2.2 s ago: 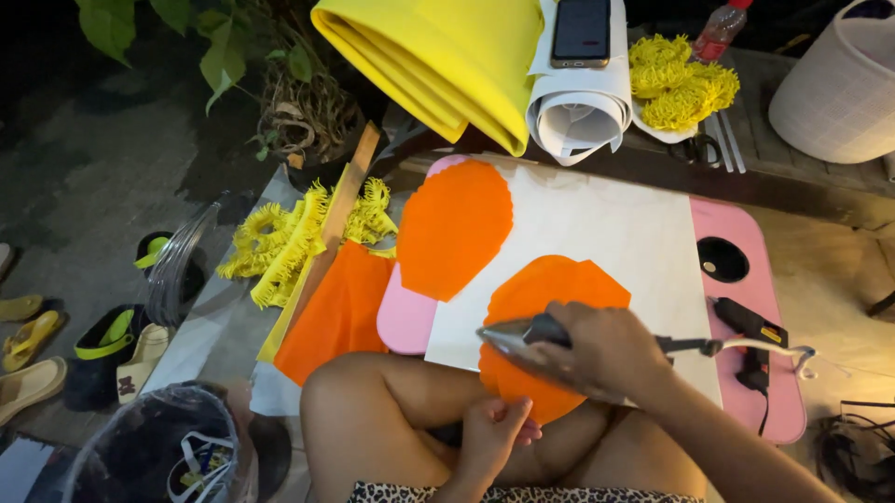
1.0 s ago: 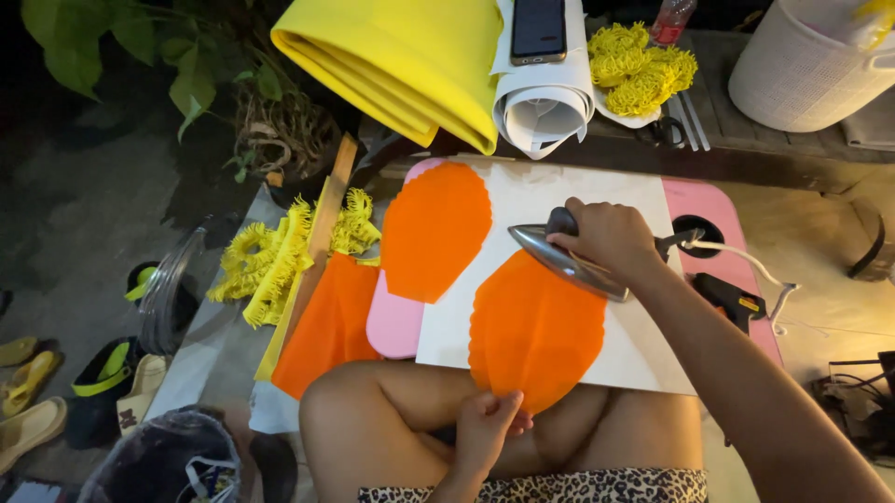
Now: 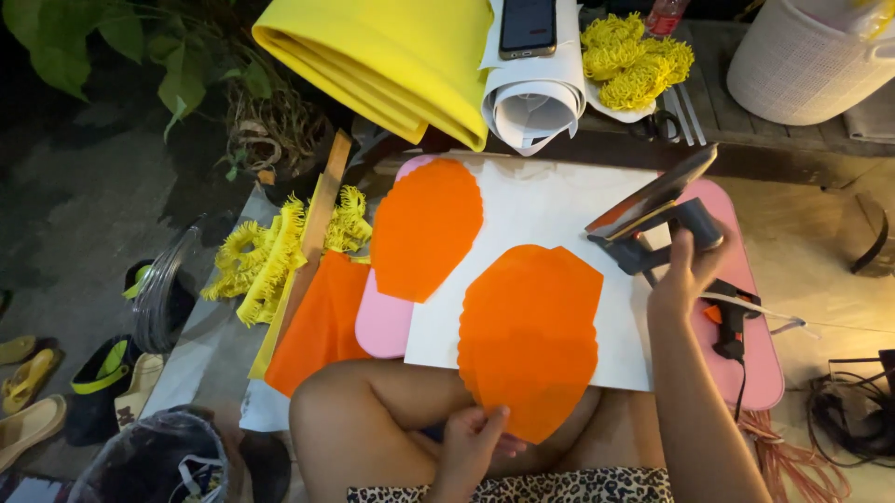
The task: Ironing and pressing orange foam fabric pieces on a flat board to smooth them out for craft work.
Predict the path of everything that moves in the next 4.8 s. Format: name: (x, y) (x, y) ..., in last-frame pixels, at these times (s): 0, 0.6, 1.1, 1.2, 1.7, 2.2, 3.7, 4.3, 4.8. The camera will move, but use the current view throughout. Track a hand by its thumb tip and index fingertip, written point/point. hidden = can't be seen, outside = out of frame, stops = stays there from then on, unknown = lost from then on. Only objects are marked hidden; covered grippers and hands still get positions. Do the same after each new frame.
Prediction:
orange scalloped foam petal: (530, 348) (599, 410) (656, 370) (653, 365) (646, 352) (565, 365) hidden hidden (657, 426)
orange scalloped foam petal: (520, 258) (520, 258) (520, 258) (520, 258) (520, 258) (520, 258) (494, 380) (551, 321) (552, 311)
left hand: (503, 412)/(512, 420) (560, 435)/(509, 360) (553, 377)/(557, 366) (553, 372)/(554, 360) (555, 346)/(550, 346) (489, 356)/(483, 341) (487, 347)/(487, 337) (496, 300)/(474, 276) (587, 417)/(560, 332)
right hand: (684, 235)/(707, 220) (635, 440)/(625, 415) (741, 407)/(738, 383) (741, 410)/(740, 391) (749, 411)/(750, 400) (667, 411)/(662, 389) unknown

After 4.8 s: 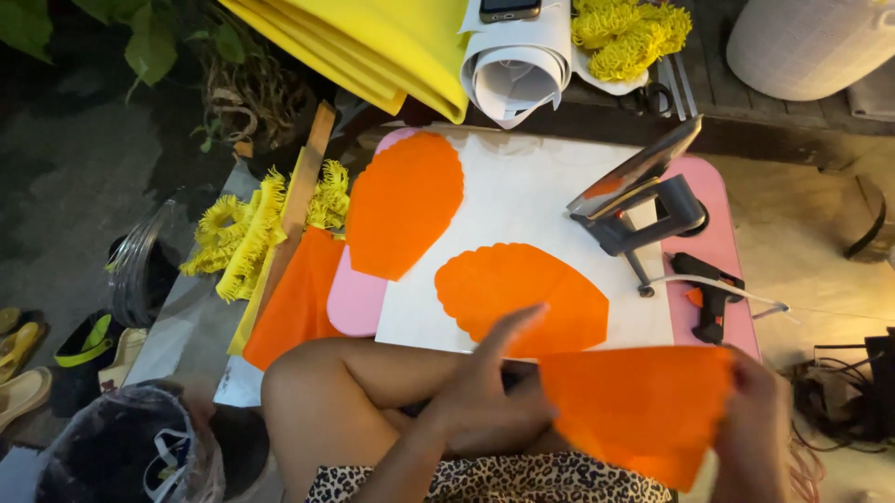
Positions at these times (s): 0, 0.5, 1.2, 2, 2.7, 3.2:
orange scalloped foam petal: (636, 408) (547, 399) (522, 335) (569, 343) (757, 375) (759, 380)
orange scalloped foam petal: hidden (519, 428) (520, 335) (527, 337) (507, 324) (420, 329)
left hand: (556, 398)/(536, 313) (506, 337)/(506, 328) (466, 313)/(458, 301) (467, 308)/(460, 319) (450, 288)/(450, 291) (373, 292)/(374, 286)
right hand: (710, 381)/(700, 361) (597, 362)/(587, 347) (593, 369)/(598, 344) (659, 356)/(668, 340) (861, 405)/(849, 378) (861, 404)/(851, 382)

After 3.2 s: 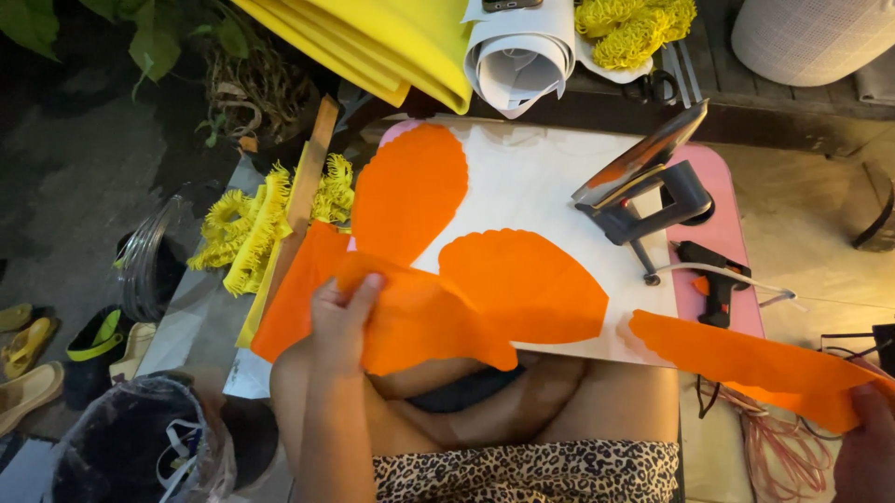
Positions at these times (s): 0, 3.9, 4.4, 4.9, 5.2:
clothes iron with dark handle: (645, 180) (645, 180) (645, 180) (627, 171) (531, 241)
orange scalloped foam petal: (762, 366) (776, 442) (564, 440) stops
orange scalloped foam petal: (422, 319) (524, 298) (507, 297) stops
left hand: (375, 282)/(376, 277) (543, 359)/(546, 334) (492, 361)/(498, 339) (468, 350)/(468, 318) (468, 352)/(468, 321)
right hand: (865, 388)/(855, 366) outside (697, 355)/(698, 339) (649, 174)/(671, 165) (525, 228)/(552, 205)

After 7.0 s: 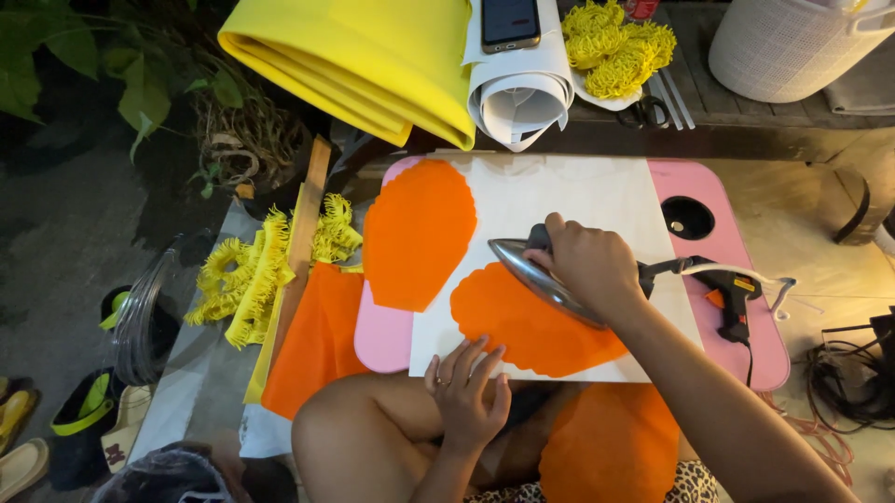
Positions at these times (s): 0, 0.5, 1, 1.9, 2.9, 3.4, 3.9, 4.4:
clothes iron with dark handle: (557, 274) (567, 272) (557, 324) (564, 331) (584, 353) (582, 348) (587, 347) (599, 315)
left hand: (503, 374)/(501, 348) (502, 376)/(498, 348) (503, 378)/(497, 349) (474, 348)/(475, 332) (470, 345)/(475, 331) stops
right hand: (528, 253)/(567, 239) (534, 241)/(574, 229) (528, 311)/(558, 277) (539, 314)/(562, 289) (573, 356)/(585, 323) (570, 342)/(590, 312) (571, 341)/(592, 312) (561, 290)/(600, 274)

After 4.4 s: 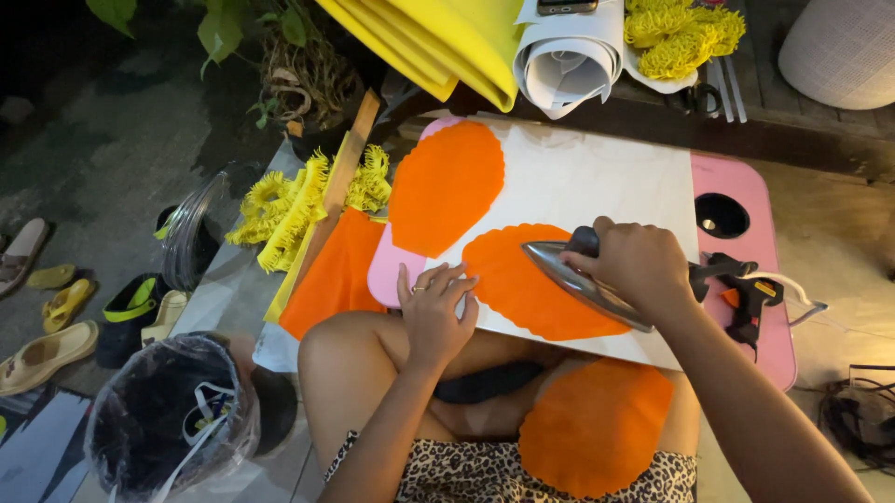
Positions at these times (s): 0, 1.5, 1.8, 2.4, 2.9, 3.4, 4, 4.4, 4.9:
clothes iron with dark handle: (593, 277) (640, 227) (680, 174) (666, 194) (664, 191) (662, 195) (659, 174) (560, 260) (559, 270)
orange scalloped foam petal: (594, 426) (594, 426) (596, 428) (598, 405) (554, 281) (555, 284) (541, 283) stops
left hand: (470, 292)/(476, 283) (569, 467)/(580, 427) outside/(598, 451) (551, 432)/(561, 423) (501, 243)/(501, 242) (514, 242)/(509, 225) (511, 343)/(517, 313) (508, 345)/(518, 315) (492, 332)/(506, 313)
right hand: (568, 259)/(611, 251) (632, 183)/(667, 199) (729, 169)/(730, 177) (710, 203)/(710, 202) (712, 198)/(710, 210) (707, 200)/(706, 214) (688, 180)/(694, 183) (542, 251)/(588, 235) (535, 259)/(585, 245)

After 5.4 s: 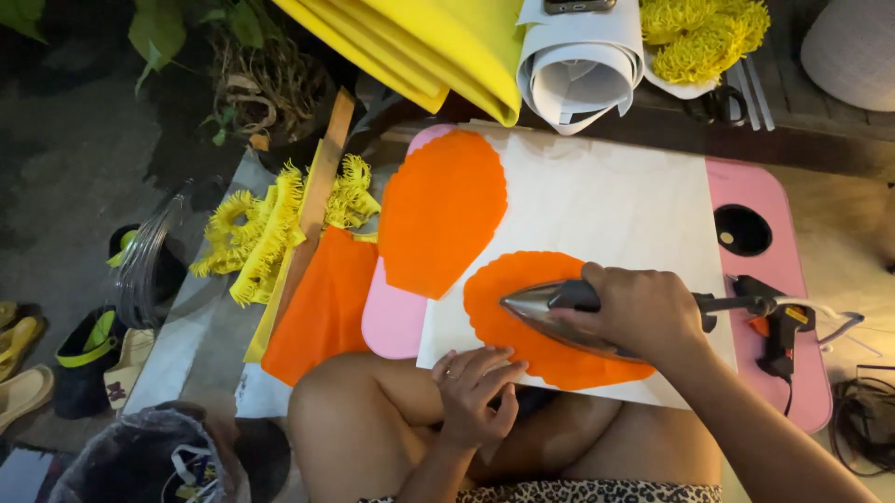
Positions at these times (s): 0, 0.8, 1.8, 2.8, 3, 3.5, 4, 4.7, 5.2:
clothes iron with dark handle: (579, 316) (589, 289) (587, 321) (605, 370) (609, 376) (572, 310) (545, 308) (556, 272) (561, 306)
left hand: (510, 386)/(523, 366) (507, 388)/(518, 367) (483, 294)/(488, 290) (492, 303)/(492, 296) (488, 304)/(488, 295) (547, 464)/(545, 469) (539, 422)/(543, 386) (543, 411)/(551, 380) (543, 413)/(554, 378)
right hand: (557, 317)/(608, 293) (563, 284)/(617, 264) (578, 336)/(607, 301) (601, 389)/(622, 351) (606, 405)/(626, 362) (557, 313)/(597, 282) (518, 310)/(563, 285) (528, 260)/(579, 242) (531, 301)/(585, 283)

